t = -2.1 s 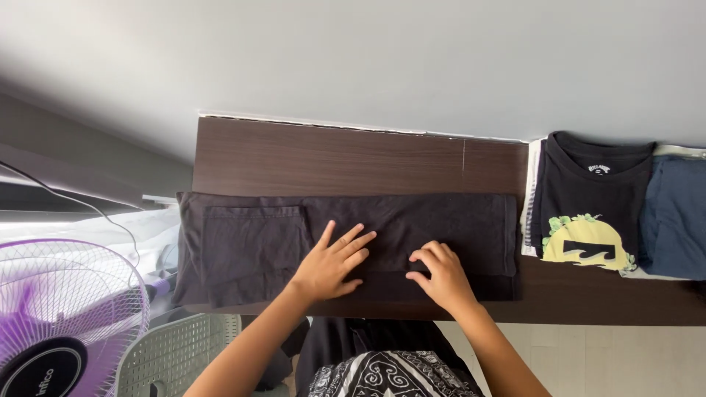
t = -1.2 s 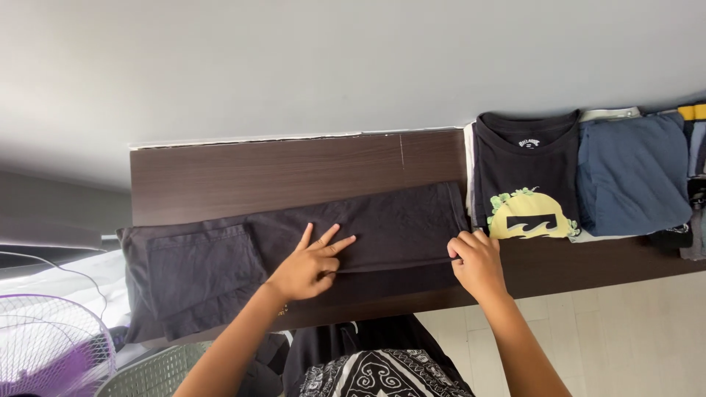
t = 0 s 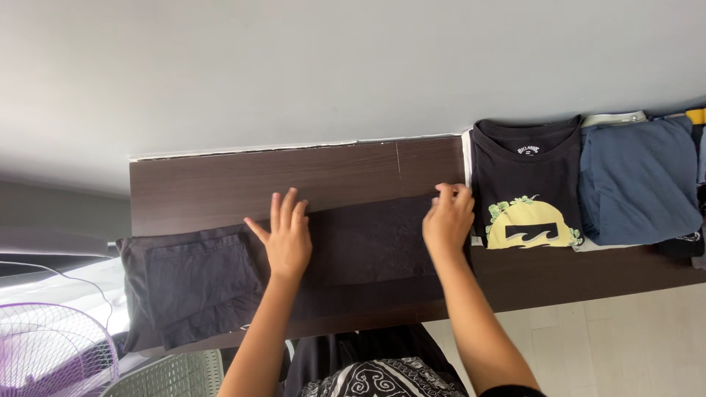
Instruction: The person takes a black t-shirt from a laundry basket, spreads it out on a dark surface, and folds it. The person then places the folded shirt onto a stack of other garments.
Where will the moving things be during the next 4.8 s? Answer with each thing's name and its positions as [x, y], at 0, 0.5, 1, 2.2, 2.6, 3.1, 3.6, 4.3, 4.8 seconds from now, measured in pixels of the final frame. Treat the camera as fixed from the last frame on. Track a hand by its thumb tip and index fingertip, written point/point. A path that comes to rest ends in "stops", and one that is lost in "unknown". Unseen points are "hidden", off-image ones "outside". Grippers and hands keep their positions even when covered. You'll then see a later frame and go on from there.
black t-shirt with yellow neck trim: [298, 265] [292, 270] [295, 269] [243, 284] [248, 290] [238, 287] [230, 286] [239, 286] [239, 286]
left hand: [306, 219]/[305, 204] [366, 258]/[353, 214] [360, 303]/[371, 282] [266, 271]/[278, 277] [266, 272]/[247, 248] [350, 217]/[346, 215] [348, 214]/[341, 195] [319, 248]/[295, 226] [286, 274]/[281, 242]
right hand: [436, 201]/[438, 188] [396, 223]/[406, 198] [425, 229]/[421, 217] [274, 329]/[265, 281] [340, 337]/[342, 320] [349, 322]/[354, 326] [354, 315]/[359, 303] [329, 247]/[330, 222] [338, 261]/[334, 238]

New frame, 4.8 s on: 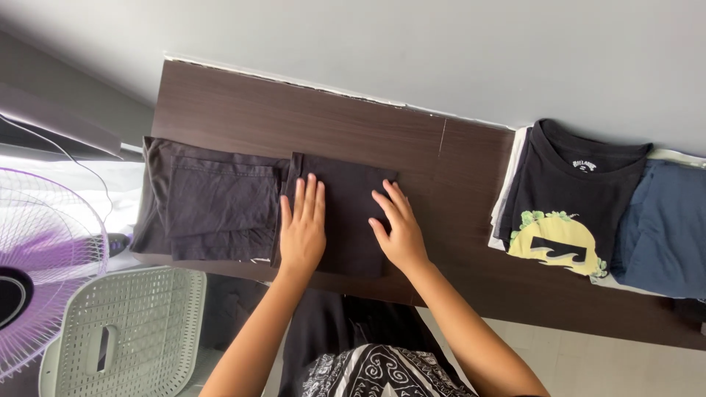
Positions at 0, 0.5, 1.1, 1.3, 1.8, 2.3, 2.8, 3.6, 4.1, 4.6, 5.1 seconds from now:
black t-shirt with yellow neck trim: [268, 210] [258, 212] [246, 213] [243, 213] [240, 210] [247, 217] [247, 217] [247, 217] [295, 215] [411, 215] [363, 213]
left hand: [313, 217]/[317, 183] [345, 279]/[352, 240] [355, 259]/[356, 250] [352, 262]/[354, 252] [330, 255]/[334, 218] [321, 257]/[315, 222] [338, 199]/[317, 170] [324, 226]/[306, 194] [308, 253]/[315, 243] [423, 218]/[423, 198] [306, 187]/[319, 188]
right hand: [371, 219]/[374, 195] [370, 270]/[375, 265] [352, 266]/[368, 259] [354, 255]/[365, 248] [365, 268]/[363, 270] [367, 265]/[364, 257] [349, 229]/[363, 201] [365, 214]/[394, 189] [408, 210]/[409, 200] [493, 211]/[496, 183] [334, 217]/[345, 196]

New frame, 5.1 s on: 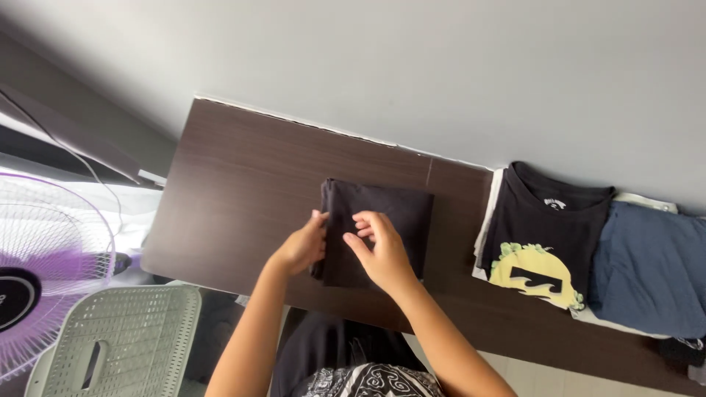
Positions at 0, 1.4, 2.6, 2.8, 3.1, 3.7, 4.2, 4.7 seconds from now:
black t-shirt with yellow neck trim: [373, 232] [416, 189] [394, 221] [393, 223] [396, 222] [397, 224] [385, 222] [387, 219]
left hand: [318, 211]/[328, 214] [332, 159]/[362, 167] [351, 216]/[338, 218] [354, 199]/[346, 203] [356, 196]/[350, 200] [367, 200]/[361, 178] [382, 214]/[391, 182] [352, 213]/[334, 179]
right hand: [346, 236]/[355, 218] [379, 241]/[370, 215] [435, 235]/[442, 238] [443, 218]/[445, 226] [445, 222]/[448, 229] [444, 218]/[455, 214] [405, 226]/[424, 205] [418, 239]/[440, 222]

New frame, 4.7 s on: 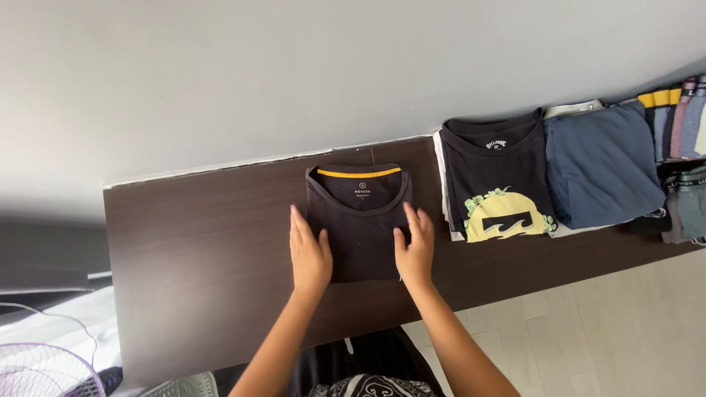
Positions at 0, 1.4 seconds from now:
black t-shirt with yellow neck trim: [359, 225] [482, 185]
left hand: [324, 234]/[293, 210] [450, 194]/[427, 176]
right hand: [395, 229]/[407, 205] [520, 186]/[528, 165]

